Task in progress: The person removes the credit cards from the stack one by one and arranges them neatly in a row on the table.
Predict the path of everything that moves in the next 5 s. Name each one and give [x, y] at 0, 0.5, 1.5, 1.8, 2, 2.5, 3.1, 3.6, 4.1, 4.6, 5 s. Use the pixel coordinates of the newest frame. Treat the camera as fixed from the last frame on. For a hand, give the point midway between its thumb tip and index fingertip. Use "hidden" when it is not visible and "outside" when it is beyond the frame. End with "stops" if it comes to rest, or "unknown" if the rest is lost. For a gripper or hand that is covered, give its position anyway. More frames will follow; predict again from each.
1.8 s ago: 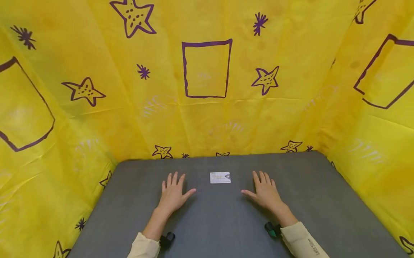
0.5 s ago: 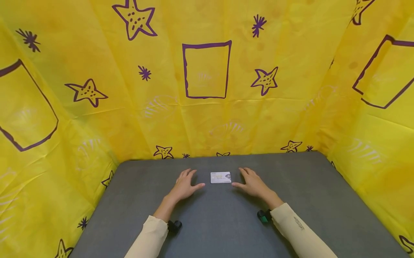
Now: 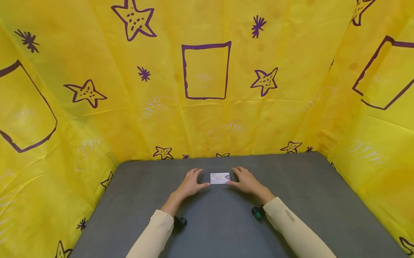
white card: [220, 178] [220, 178] [220, 178] [220, 178] [220, 178] [219, 178] [214, 181] [204, 186] [187, 197] [169, 205] [161, 208]
left hand: [204, 178] [211, 179] [213, 180] [213, 180] [212, 180] [211, 180] [205, 183] [194, 189] [177, 200] [160, 209] [152, 212]
right hand: [228, 177] [221, 178] [222, 181] [222, 181] [221, 181] [221, 181] [216, 183] [207, 189] [190, 200] [173, 209] [164, 212]

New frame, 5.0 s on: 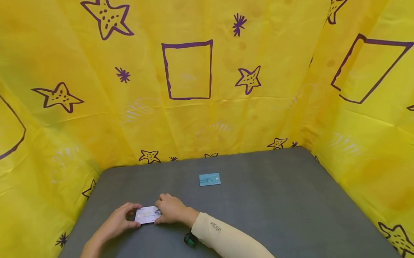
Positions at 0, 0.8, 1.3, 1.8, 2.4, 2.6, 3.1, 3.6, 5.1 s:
white card: [148, 215] [139, 219] stops
left hand: [138, 220] [129, 224] [129, 224] [130, 225] [129, 225] [130, 225] [130, 225] [130, 222] [166, 187]
right hand: [151, 219] [143, 223] [143, 223] [143, 224] [143, 224] [143, 224] [143, 223] [147, 220] [183, 191]

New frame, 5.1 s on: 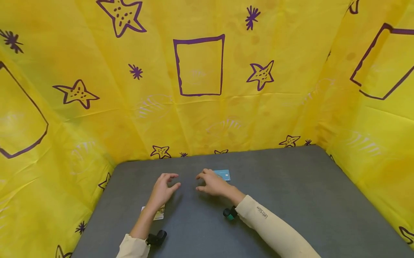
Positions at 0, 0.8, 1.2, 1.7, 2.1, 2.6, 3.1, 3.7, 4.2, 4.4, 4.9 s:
light teal VIP card: [221, 175] [221, 175] [221, 175] [219, 175] [219, 175] [219, 174] [217, 172] [214, 172] [211, 175] [209, 176] [202, 180]
left hand: [176, 182] [195, 174] [204, 176] [211, 177] [211, 177] [211, 176] [209, 174] [206, 173] [202, 177] [199, 179] [192, 183]
right hand: [193, 186] [216, 173] [220, 175] [222, 176] [222, 177] [222, 175] [221, 173] [218, 173] [215, 175] [213, 177] [206, 182]

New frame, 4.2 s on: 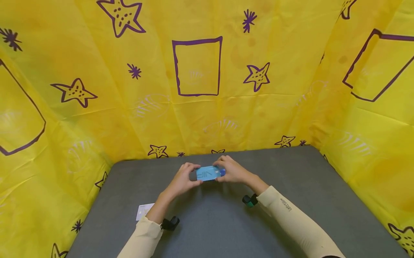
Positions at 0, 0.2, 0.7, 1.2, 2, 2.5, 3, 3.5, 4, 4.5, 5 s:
light teal VIP card: [208, 173] [206, 175] [199, 179] [191, 186] [179, 194] [177, 198] [175, 201] [175, 204] [173, 205] stops
left hand: [199, 176] [197, 178] [189, 182] [180, 190] [169, 197] [166, 203] [165, 206] [165, 209] [164, 210] stops
right hand: [212, 174] [210, 176] [203, 180] [194, 187] [182, 195] [180, 200] [177, 203] [178, 206] [176, 208] stops

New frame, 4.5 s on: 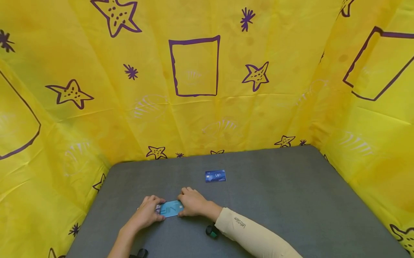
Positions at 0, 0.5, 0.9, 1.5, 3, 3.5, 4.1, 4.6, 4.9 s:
left hand: [162, 213] [160, 214] [161, 214] [161, 214] [178, 183] [187, 177] [197, 175] [202, 176] [207, 176]
right hand: [175, 211] [174, 212] [174, 213] [173, 210] [190, 182] [199, 175] [209, 173] [214, 176] [216, 177]

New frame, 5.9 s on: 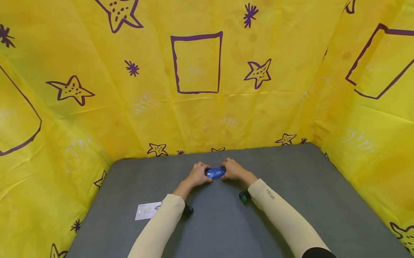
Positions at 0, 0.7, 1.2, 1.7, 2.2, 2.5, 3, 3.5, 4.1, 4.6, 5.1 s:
dark blue VIP card: [216, 173] [216, 173] [216, 170] [213, 167] [211, 166] [210, 166] [208, 167] [207, 169] [206, 175] [202, 181] [202, 187]
left hand: [209, 175] [209, 174] [209, 172] [206, 168] [204, 166] [202, 166] [199, 167] [199, 169] [198, 176] [196, 182] [193, 189]
right hand: [218, 175] [218, 174] [218, 171] [216, 168] [214, 166] [213, 165] [211, 165] [211, 168] [211, 174] [208, 180] [206, 186]

